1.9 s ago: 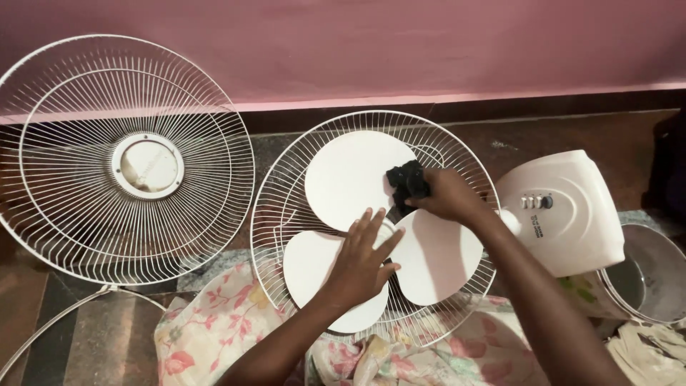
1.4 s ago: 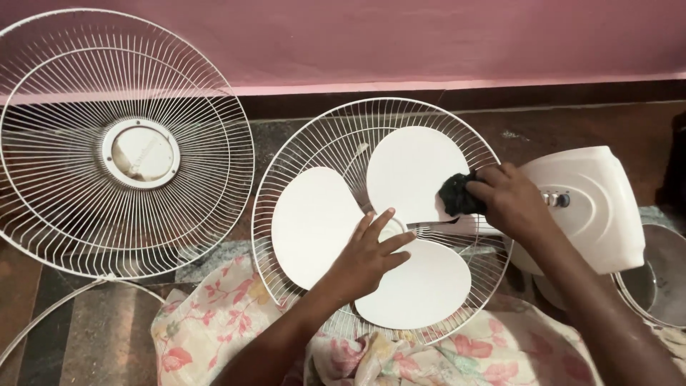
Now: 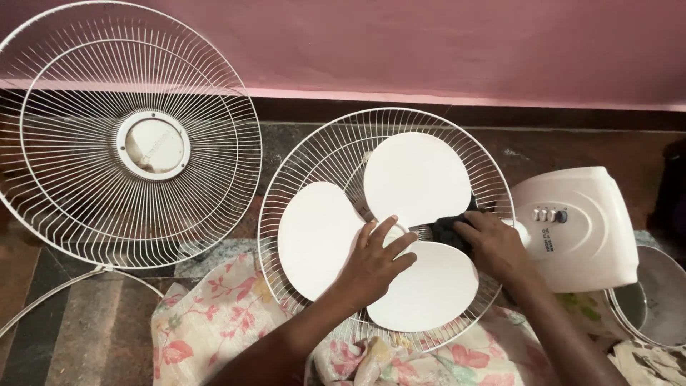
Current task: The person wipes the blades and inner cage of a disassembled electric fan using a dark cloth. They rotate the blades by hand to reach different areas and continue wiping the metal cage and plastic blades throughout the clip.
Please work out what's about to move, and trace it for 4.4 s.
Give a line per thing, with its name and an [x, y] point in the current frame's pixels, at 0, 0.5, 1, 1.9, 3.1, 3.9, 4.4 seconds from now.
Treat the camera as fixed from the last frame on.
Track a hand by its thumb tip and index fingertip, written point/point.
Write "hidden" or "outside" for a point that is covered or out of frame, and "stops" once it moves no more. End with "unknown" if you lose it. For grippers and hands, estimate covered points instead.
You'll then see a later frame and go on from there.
black cloth: [453, 229] [502, 229] [463, 228] [490, 219] [516, 239] [441, 169] [393, 140]
left hand: [387, 261]/[410, 257] [389, 259]/[412, 254] [391, 259]/[412, 256] [394, 260]/[414, 256] [390, 253]/[384, 226] [356, 196]/[364, 192] [355, 201]/[362, 195]
right hand: [468, 244]/[455, 221] [530, 267]/[534, 240] [473, 253]/[467, 219] [507, 235]/[496, 215] [525, 245]/[540, 220] [441, 177]/[459, 149] [400, 162]/[395, 135]

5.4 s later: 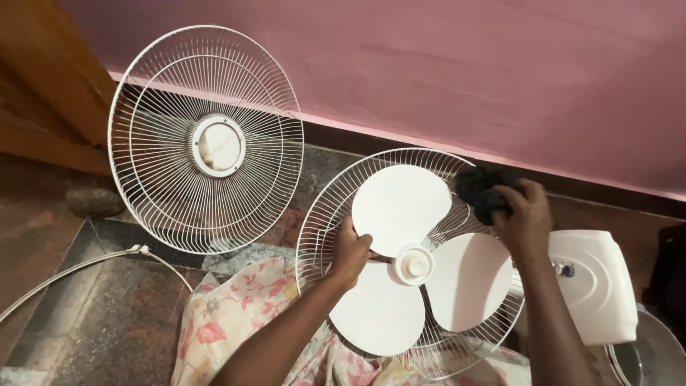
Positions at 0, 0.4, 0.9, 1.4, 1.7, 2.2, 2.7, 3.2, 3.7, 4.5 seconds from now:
black cloth: [486, 191] [454, 219] [526, 197] [522, 282] [490, 280] [500, 268] [473, 177] [410, 192] [441, 174] [427, 178]
left hand: [371, 239]/[366, 220] [373, 236]/[367, 218] [360, 246]/[338, 215] [424, 295]/[430, 256] [421, 294]/[427, 254] [418, 292]/[427, 252] [413, 293]/[427, 255] [412, 295]/[428, 258] [414, 296]/[431, 263] [417, 296]/[428, 254]
right hand: [498, 206]/[499, 185] [447, 238]/[458, 225] [556, 209]/[561, 193] [539, 304]/[543, 287] [491, 312]/[488, 283] [510, 300]/[501, 278] [477, 197]/[482, 176] [412, 214]/[419, 213] [422, 215]/[424, 212] [453, 184]/[455, 177]

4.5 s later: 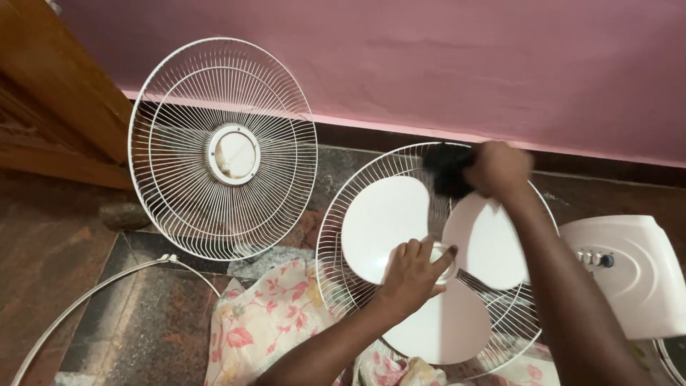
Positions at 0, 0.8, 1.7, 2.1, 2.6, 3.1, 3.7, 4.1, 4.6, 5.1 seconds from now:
black cloth: [449, 168] [452, 216] [498, 182] [521, 198] [530, 261] [507, 256] [513, 269] [515, 308] [531, 269] [536, 226]
white three-blade fan rotor: [437, 263] [435, 260] [434, 261] [433, 254] [429, 260] [430, 257] [431, 261] [432, 258] [435, 257] [446, 204]
white table fan body with rear wire cage: [487, 264] [487, 264] [487, 264] [487, 264] [487, 264] [487, 264] [487, 264] [487, 264] [487, 257] [494, 233]
left hand: [443, 291]/[453, 248] [442, 282]/[420, 245] [442, 279]/[419, 247] [441, 272]/[455, 247] [449, 277]/[446, 240] [451, 273]/[449, 237] [449, 273]/[451, 239] [448, 280]/[451, 245] [334, 209]/[324, 205] [345, 187]/[340, 174]
right hand: [477, 174]/[479, 166] [463, 218]/[461, 209] [522, 192]/[527, 186] [543, 220]/[536, 204] [524, 290]/[534, 278] [518, 273]/[517, 251] [521, 277]/[523, 273] [530, 322]/[523, 309] [538, 285]/[545, 273] [545, 225]/[554, 221]

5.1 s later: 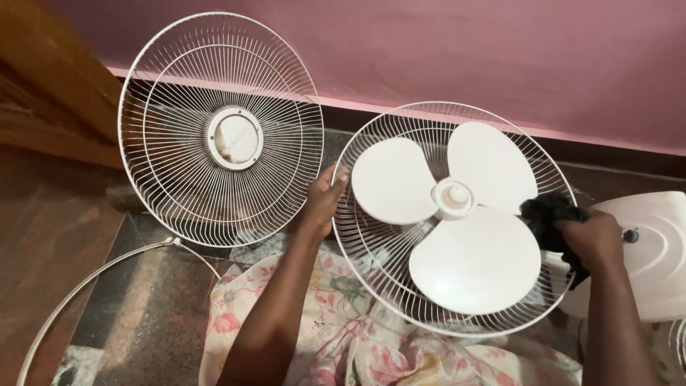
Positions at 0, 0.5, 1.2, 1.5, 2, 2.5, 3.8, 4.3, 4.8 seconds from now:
black cloth: [550, 223] [587, 202] [372, 223] [383, 220] [393, 221] [376, 233] [463, 253] [379, 235] [404, 246]
white three-blade fan rotor: [453, 198] [459, 182] stops
white table fan body with rear wire cage: [502, 227] [503, 219] [502, 218] [503, 218] [506, 212] [507, 216] [502, 218] [504, 222] [502, 216]
left hand: [347, 176]/[343, 164] [353, 183]/[345, 169] [345, 183]/[343, 173] [345, 184]/[343, 174] [345, 183]/[347, 176] [344, 185]/[348, 173] [347, 194]/[333, 192] [342, 198]/[347, 190] [341, 199]/[344, 196]
right hand: [560, 222]/[570, 218] [590, 210]/[603, 206] [391, 251]/[380, 229] [397, 226]/[393, 221] [413, 230]/[407, 217] [390, 254]/[380, 232] [475, 276]/[466, 249] [400, 288]/[378, 246] [402, 239]/[407, 234]

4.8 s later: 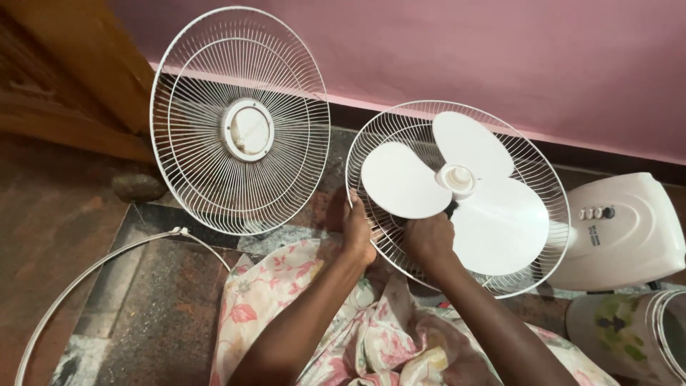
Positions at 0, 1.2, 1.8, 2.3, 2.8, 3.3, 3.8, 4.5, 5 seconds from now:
black cloth: [411, 238] [532, 218] [446, 264] [430, 243] [394, 214] [380, 233] [501, 189] [476, 203] [441, 259]
left hand: [353, 193]/[352, 192] [352, 199]/[354, 197] [361, 203]/[360, 195] [362, 207]/[363, 200] [359, 208]/[369, 201] [357, 207]/[375, 204] [364, 209]/[370, 206] [364, 204]/[370, 203] [365, 208]/[367, 200]
right hand: [409, 231]/[413, 228] [544, 239]/[535, 214] [469, 282]/[456, 260] [442, 256]/[433, 235] [407, 230]/[408, 219] [391, 258]/[374, 232] [504, 223]/[499, 189] [490, 220]/[495, 194] [453, 264]/[440, 239]

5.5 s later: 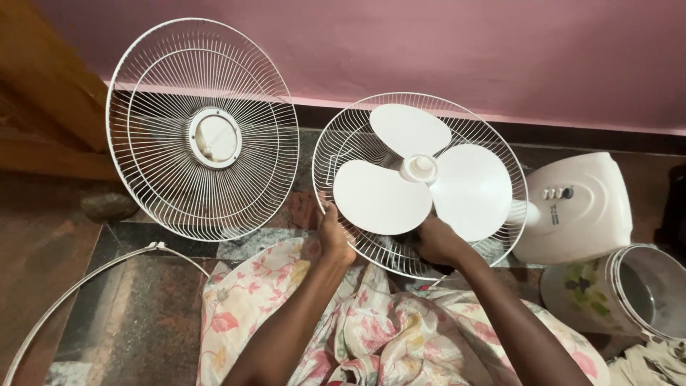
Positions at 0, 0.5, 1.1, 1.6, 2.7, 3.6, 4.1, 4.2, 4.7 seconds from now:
black cloth: [411, 238] [471, 246] [457, 253] hidden [360, 236] [348, 215] [345, 236] [344, 241] [341, 264]
white three-blade fan rotor: [419, 169] [418, 169] [423, 172] [421, 173] [423, 173] [428, 172] [426, 190] [425, 192] [422, 194]
left hand: [327, 200]/[326, 193] [332, 205]/[327, 193] [335, 204]/[334, 194] [332, 205]/[329, 193] [327, 197]/[328, 188] [327, 197]/[331, 189] [312, 175]/[321, 180] stops
right hand: [411, 247]/[401, 226] [419, 233]/[415, 216] [407, 242]/[401, 213] [403, 240]/[395, 227] [375, 259]/[358, 232] [356, 229]/[342, 200] [380, 238]/[374, 222] [382, 241]/[376, 226] [356, 281]/[331, 256]

